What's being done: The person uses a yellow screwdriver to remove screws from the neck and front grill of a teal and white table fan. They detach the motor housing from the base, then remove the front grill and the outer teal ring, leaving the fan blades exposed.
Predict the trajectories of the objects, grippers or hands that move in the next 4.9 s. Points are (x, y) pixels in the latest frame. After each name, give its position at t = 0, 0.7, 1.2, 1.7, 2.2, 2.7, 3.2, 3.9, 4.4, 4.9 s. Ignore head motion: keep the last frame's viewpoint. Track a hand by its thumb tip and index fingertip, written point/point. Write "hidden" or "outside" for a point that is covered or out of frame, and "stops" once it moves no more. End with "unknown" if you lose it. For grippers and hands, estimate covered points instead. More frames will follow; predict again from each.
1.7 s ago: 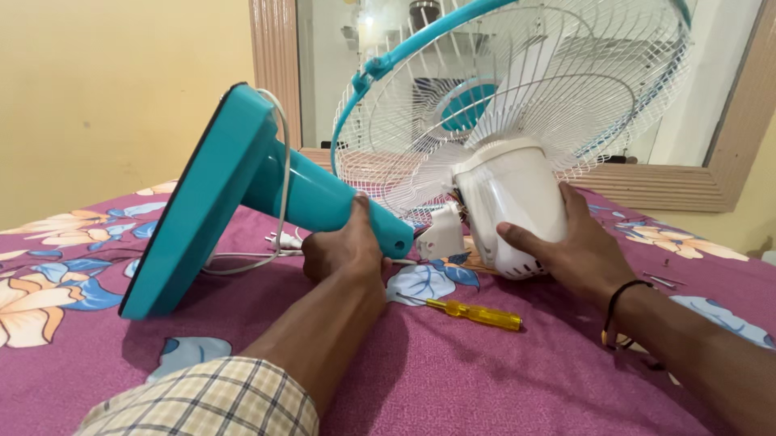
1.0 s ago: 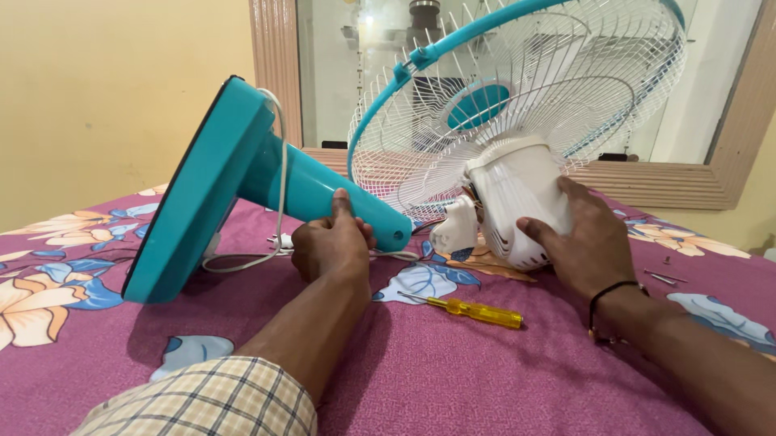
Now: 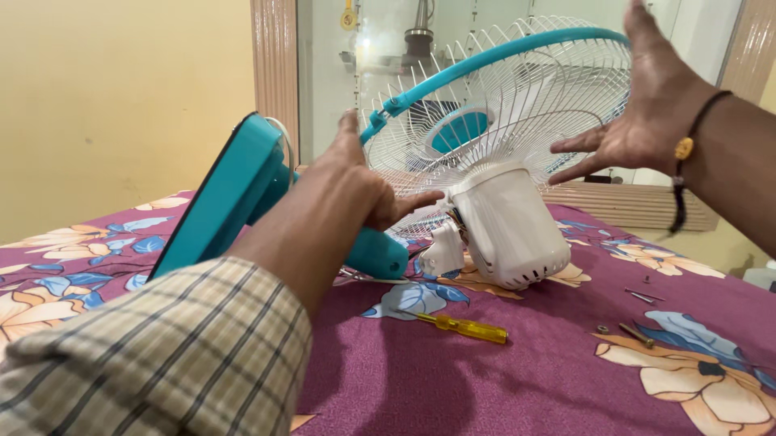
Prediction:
fan head with white wire grill: (497, 145) (492, 135) (492, 162) (504, 161) (499, 181) (476, 181) (484, 182) (487, 186) (476, 175) (477, 179)
teal grill ring: (491, 57) (499, 101) (498, 188) (506, 216) (500, 286) (482, 286) (487, 294) (487, 299) (479, 277) (481, 276)
left hand: (320, 119)/(385, 197) (359, 127)/(384, 185) (370, 156)/(381, 177) (360, 161)/(377, 180) (389, 180)/(373, 206) (368, 204)/(383, 217) (388, 211)/(379, 233) (374, 206)/(385, 230) (373, 203)/(368, 235) (370, 198)/(373, 230)
right hand: outside/(637, 75) (613, 64)/(603, 120) (614, 152)/(574, 179) (619, 180)/(571, 177) (615, 257)/(607, 272) (578, 241)/(588, 256) (596, 243)/(588, 227) (543, 291)/(557, 318) (551, 247)/(538, 303) (477, 333)/(481, 316)

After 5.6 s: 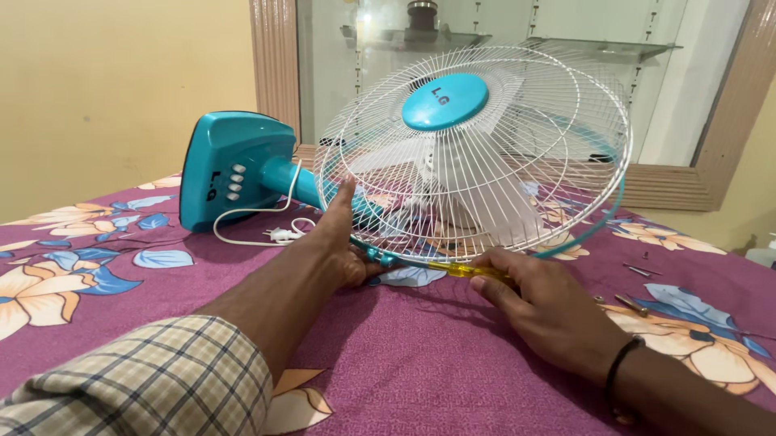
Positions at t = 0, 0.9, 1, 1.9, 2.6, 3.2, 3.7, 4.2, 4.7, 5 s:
teal grill ring: (467, 263) (445, 288) (445, 288) (441, 260) (423, 175) (446, 181) (463, 182) (461, 192) stops
yellow screwdriver: (470, 271) (464, 273) (464, 274) (470, 234) (437, 173) (437, 198) (435, 195) (439, 201) (442, 191) (438, 188)
left hand: (348, 175)/(393, 215) (350, 222)/(358, 254) (367, 234)/(358, 263) (343, 204)/(353, 222) (341, 153)/(365, 161) (351, 156)/(370, 157) (354, 157)/(380, 154) (361, 150)/(405, 192) (357, 161)/(371, 185) (358, 164)/(368, 192)
right hand: (471, 278)/(479, 272) (474, 279)/(472, 279) (475, 283)/(475, 284) (492, 237)/(498, 294) (461, 174)/(439, 167) (433, 203)/(437, 203) (448, 194)/(435, 215) (448, 202)/(437, 209) (457, 192)/(446, 207) (449, 196)/(439, 198)

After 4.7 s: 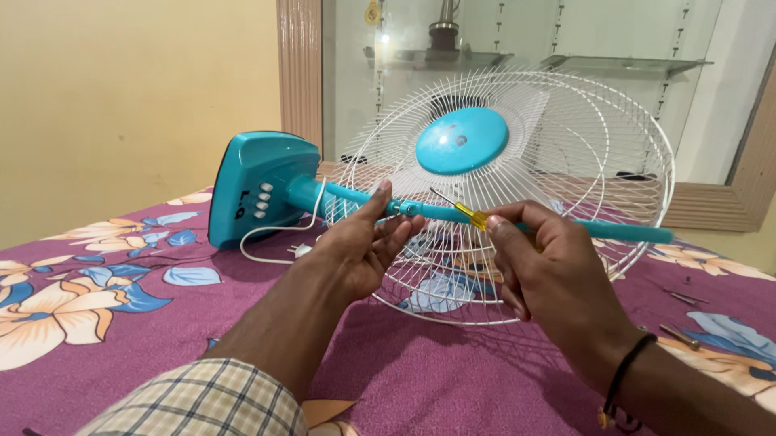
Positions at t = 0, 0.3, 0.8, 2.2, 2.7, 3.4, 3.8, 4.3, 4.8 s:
teal grill ring: (485, 219) (490, 223) (485, 223) (475, 230) (464, 226) (453, 214) (468, 221) (484, 229) (486, 227)
yellow screwdriver: (478, 219) (474, 217) (461, 236) (462, 240) (464, 237) (474, 228) (476, 240) (469, 251) (470, 250)
left hand: (386, 184)/(400, 209) (388, 188)/(396, 216) (381, 189)/(395, 205) (405, 198)/(419, 217) (406, 198)/(422, 219) (369, 179)/(396, 204) (377, 185)/(394, 208) (377, 186)/(395, 208) (378, 184)/(395, 200)
right hand: (492, 219)/(479, 234) (484, 223)/(473, 224) (475, 227)/(466, 254) (478, 236)/(474, 266) (466, 240)/(462, 248) (477, 239)/(470, 220) (490, 228)/(473, 251) (483, 242)/(469, 264) (487, 245)/(457, 263)

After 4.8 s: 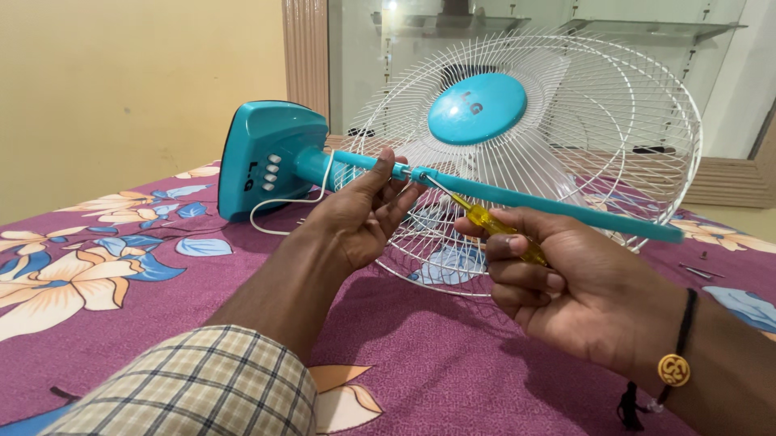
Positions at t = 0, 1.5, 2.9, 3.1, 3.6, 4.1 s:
teal grill ring: (500, 195) (469, 190) (511, 187) (508, 178) stops
yellow screwdriver: (484, 218) (486, 199) (559, 195) (561, 187) (567, 185) (561, 181)
left hand: (387, 150)/(404, 167) (398, 155)/(409, 177) (323, 161)/(351, 170) (348, 174)/(373, 198) (290, 165)/(281, 163) (430, 142)/(458, 163)
right hand: (502, 213)/(469, 232) (483, 201)/(469, 187) (543, 201)/(559, 215) (531, 193)/(550, 205) (531, 194)/(559, 221) (525, 187)/(545, 206)

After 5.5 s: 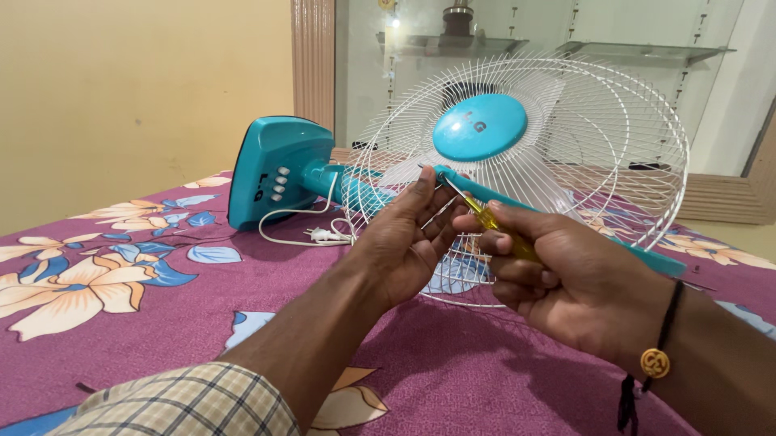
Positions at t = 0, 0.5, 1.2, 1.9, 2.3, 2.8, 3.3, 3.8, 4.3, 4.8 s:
teal grill ring: (503, 201) (507, 202) (484, 197) (484, 200) (497, 203) (492, 198) (487, 197) (491, 204) (478, 201) (459, 196)
yellow screwdriver: (490, 222) (493, 222) (497, 193) (494, 220) (494, 225) (493, 218) (482, 204) (492, 190) (503, 202) (470, 201)
left hand: (424, 171)/(447, 185) (424, 171)/(451, 186) (431, 177)/(444, 192) (422, 177)/(440, 189) (424, 176)/(440, 186) (422, 176)/(445, 189) (423, 178)/(443, 189) (425, 182)/(440, 193) (411, 173)/(403, 168) (412, 179)/(408, 174)
right hand: (493, 203)/(456, 226) (495, 204)/(469, 227) (493, 205)/(496, 192) (501, 204)/(468, 234) (499, 209)/(464, 235) (492, 206)/(461, 230) (485, 202)/(475, 229) (500, 195)/(493, 181) (499, 223)/(493, 203) (474, 201)/(482, 216)

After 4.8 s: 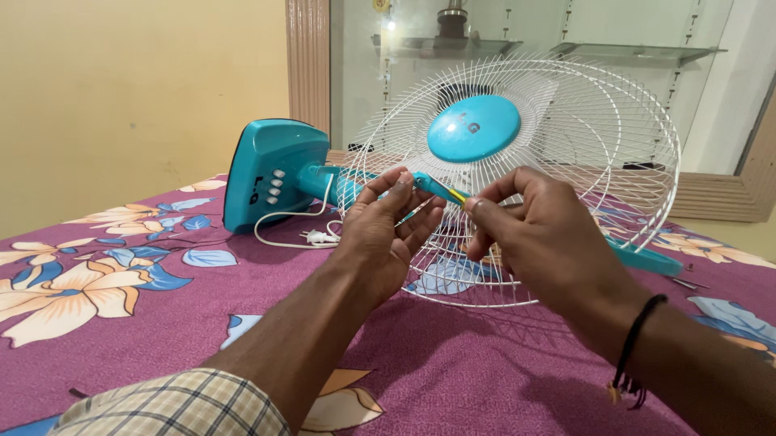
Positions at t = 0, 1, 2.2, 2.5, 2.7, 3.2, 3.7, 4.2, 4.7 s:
teal grill ring: (455, 195) (473, 198) (482, 207) (466, 200) (503, 211) (525, 228) (519, 229) (446, 196) (448, 198)
yellow screwdriver: (464, 200) (466, 213) (499, 193) (483, 197) (477, 255) (533, 324) (542, 352) stops
left hand: (407, 179)/(404, 174) (408, 176)/(411, 178) (409, 181)/(415, 183) (406, 180)/(412, 182) (403, 179)/(415, 183) (391, 184)/(402, 189) (394, 190)/(404, 195) (412, 187)/(424, 193) (412, 186)/(424, 194)
right hand: (469, 201)/(477, 215) (469, 197)/(472, 217) (501, 202)/(507, 186) (487, 209)/(481, 216) (469, 257)/(465, 259) (538, 337)/(536, 319) (507, 311)/(500, 304) (456, 197)/(454, 188) (458, 204)/(463, 203)

